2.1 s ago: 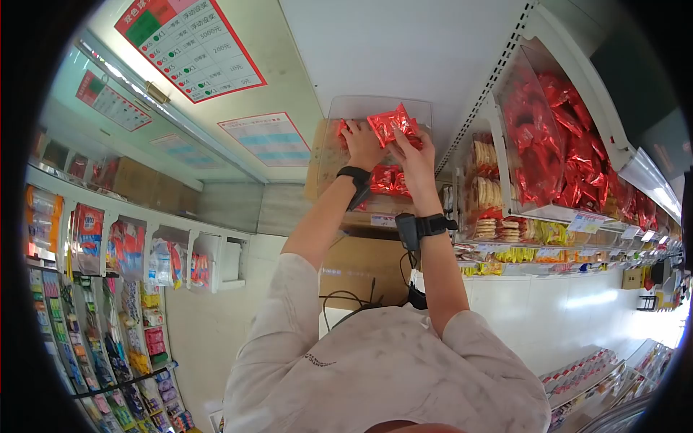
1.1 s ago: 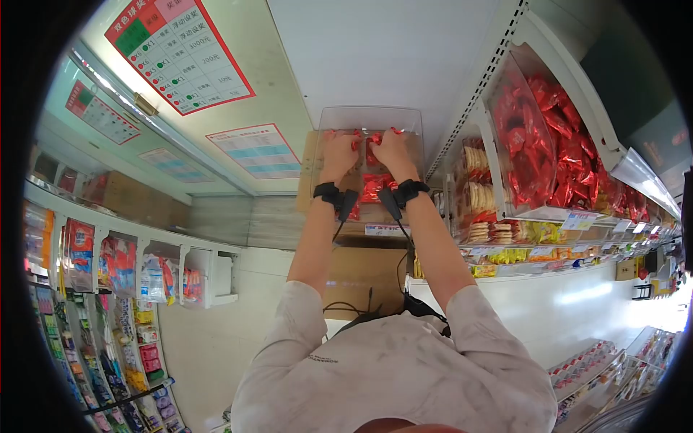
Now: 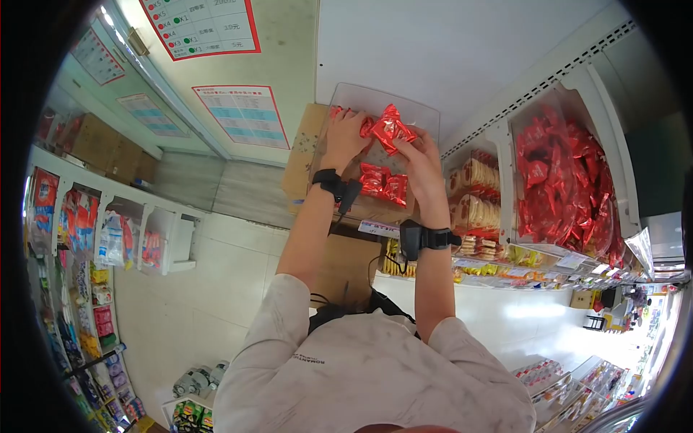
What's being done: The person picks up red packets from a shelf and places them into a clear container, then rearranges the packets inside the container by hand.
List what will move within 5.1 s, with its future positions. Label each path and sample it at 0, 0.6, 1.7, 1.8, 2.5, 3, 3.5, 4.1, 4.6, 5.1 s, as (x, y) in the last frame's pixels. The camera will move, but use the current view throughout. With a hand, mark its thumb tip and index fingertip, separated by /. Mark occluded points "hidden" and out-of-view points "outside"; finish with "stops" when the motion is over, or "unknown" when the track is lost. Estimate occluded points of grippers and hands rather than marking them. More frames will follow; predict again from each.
red snack packet: (391, 129) (390, 139) (381, 132) (379, 130) (375, 125) (374, 124) hidden hidden hidden hidden
red snack packet: (396, 189) (396, 189) (396, 189) (396, 189) (396, 189) (390, 169) (385, 150) (390, 148) (407, 134) (385, 137)
left hand: (368, 139)/(368, 113) (368, 137)/(368, 115) (378, 130)/(381, 122) stops
right hand: (397, 138)/(404, 125) (392, 141)/(401, 136) (379, 136)/(375, 122) (381, 137)/(376, 121) (396, 187)/(394, 170) (399, 163)/(393, 147) (411, 158)/(405, 144) (404, 151)/(409, 125) (416, 119)/(420, 117) (388, 124)/(390, 130)

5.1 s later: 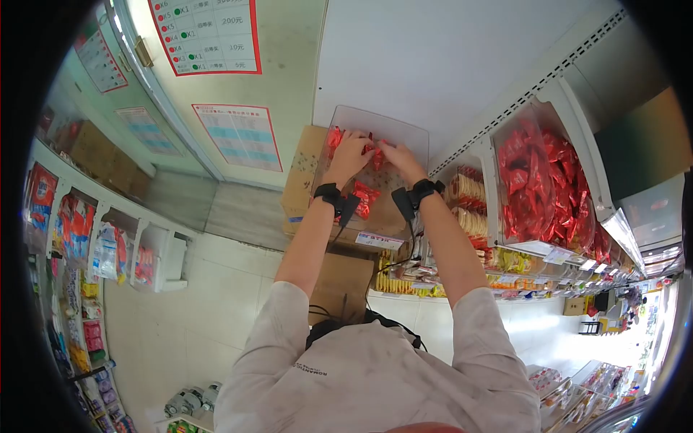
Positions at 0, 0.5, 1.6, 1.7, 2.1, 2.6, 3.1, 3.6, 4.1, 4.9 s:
red snack packet: (365, 199) (365, 199) (390, 170) (388, 164) (388, 154) stops
red snack packet: hidden hidden hidden hidden hidden hidden (328, 218) (388, 186) (409, 183) (411, 185)
left hand: (371, 151)/(372, 144) (372, 158)/(379, 146) (369, 158)/(377, 150) (370, 159)/(376, 148) (381, 166)/(386, 147) (377, 162)/(383, 151) stops
right hand: (380, 144)/(382, 150) (384, 160)/(382, 149) (391, 161)/(402, 151) (393, 156)/(401, 148) (393, 154)/(388, 152) (383, 183)/(384, 176) (343, 210)/(341, 208) (400, 187)/(402, 175) (430, 191)/(427, 178) (410, 195)/(421, 175)

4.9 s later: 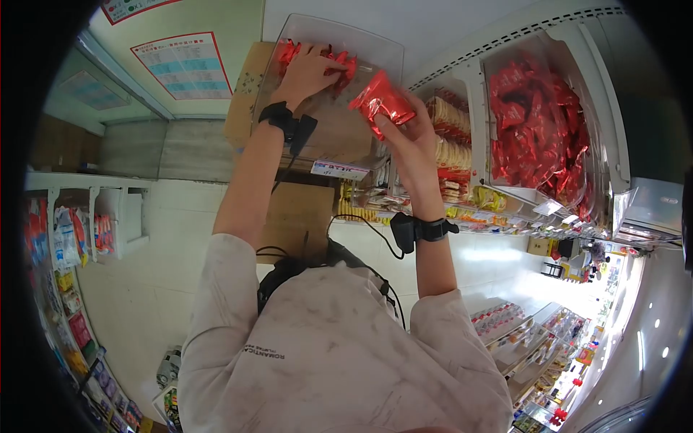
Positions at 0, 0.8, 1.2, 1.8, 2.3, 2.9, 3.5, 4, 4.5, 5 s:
red snack packet: (382, 104) (355, 71) (351, 78) (357, 82) (362, 86) (362, 86) (362, 86) hidden hidden hidden
red snack packet: hidden hidden hidden hidden hidden (558, 154) (580, 227) (376, 75) (360, 84) (357, 82)
left hand: (336, 75)/(343, 66) (336, 76)/(345, 66) (340, 76)/(347, 66) (342, 87)/(356, 64) (346, 89)/(361, 75) (347, 88)/(360, 73) (347, 86)/(358, 73) (344, 86)/(355, 74) (347, 87)/(357, 69) (347, 86)/(357, 63)
right hand: (381, 116)/(396, 94) (364, 73)/(370, 68) (360, 69)/(363, 69) (353, 81)/(356, 73) (553, 197)/(560, 185) (557, 157)/(578, 156) (575, 244)/(613, 236) (394, 64)/(400, 57) (365, 64)/(366, 61) (360, 77)/(363, 74)

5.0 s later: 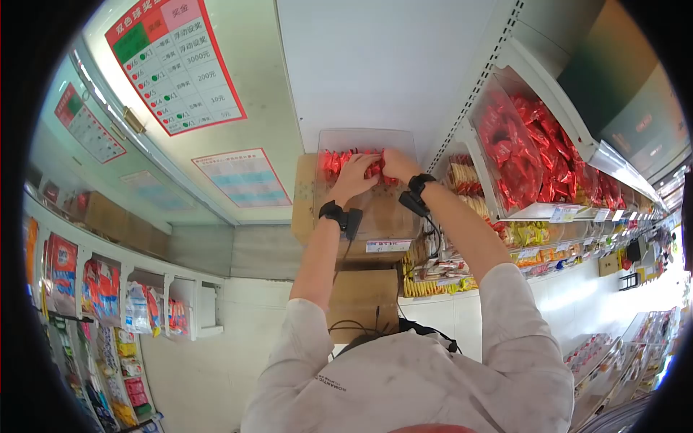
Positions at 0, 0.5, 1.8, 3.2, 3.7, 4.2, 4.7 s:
left hand: (378, 176)/(380, 156) (379, 177)/(383, 157) (396, 175)/(400, 151) (379, 188)/(370, 161) (403, 189)/(396, 161) (385, 190)/(367, 165) (356, 189)/(335, 159)
right hand: (387, 166)/(389, 162) (402, 169)/(400, 149) (491, 258)/(485, 249) (467, 258)/(464, 248) (474, 264)/(470, 254) (473, 263)/(468, 254) (467, 265)/(461, 257)

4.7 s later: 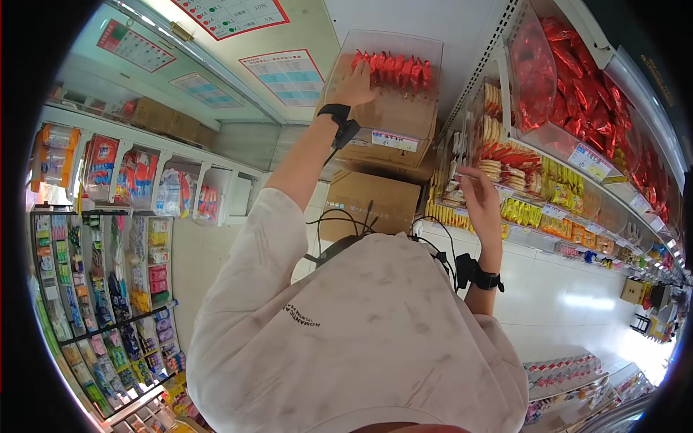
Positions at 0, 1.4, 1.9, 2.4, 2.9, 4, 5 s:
red snack packet: hidden hidden hidden hidden (602, 132) (504, 112) (429, 67)
left hand: (380, 90)/(364, 61) (409, 100)/(411, 74) (414, 100)/(422, 73) (418, 85)/(426, 78) (419, 76)/(418, 75) (425, 78)/(425, 74) (422, 75)/(423, 73)
right hand: (465, 180)/(462, 170) (462, 185)/(460, 177) (509, 184)/(502, 173) (596, 124)/(604, 121) (586, 125)/(591, 122) (518, 93)/(520, 87) (422, 55)/(428, 51)

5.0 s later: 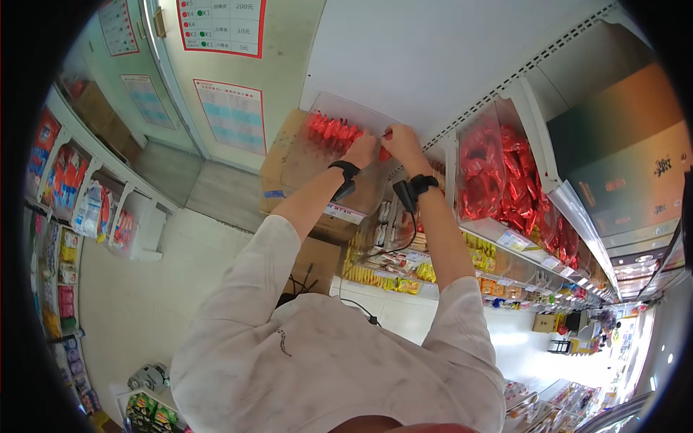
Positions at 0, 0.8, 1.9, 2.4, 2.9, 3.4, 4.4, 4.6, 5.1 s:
left hand: (373, 149)/(374, 147) (366, 149)/(368, 144) (323, 224)/(327, 195) (316, 217)/(322, 194) (317, 216)/(323, 193) (317, 214)/(323, 192) (319, 207)/(323, 192) (322, 206)/(326, 187) (346, 212)/(350, 189)
right hand: (383, 135)/(389, 132) (380, 139)/(381, 135) (359, 155)/(357, 151) (345, 161)/(345, 156) (318, 150)/(321, 149) (343, 154)/(343, 151) (376, 225)/(368, 210) (436, 243)/(434, 229) (542, 229)/(551, 220)

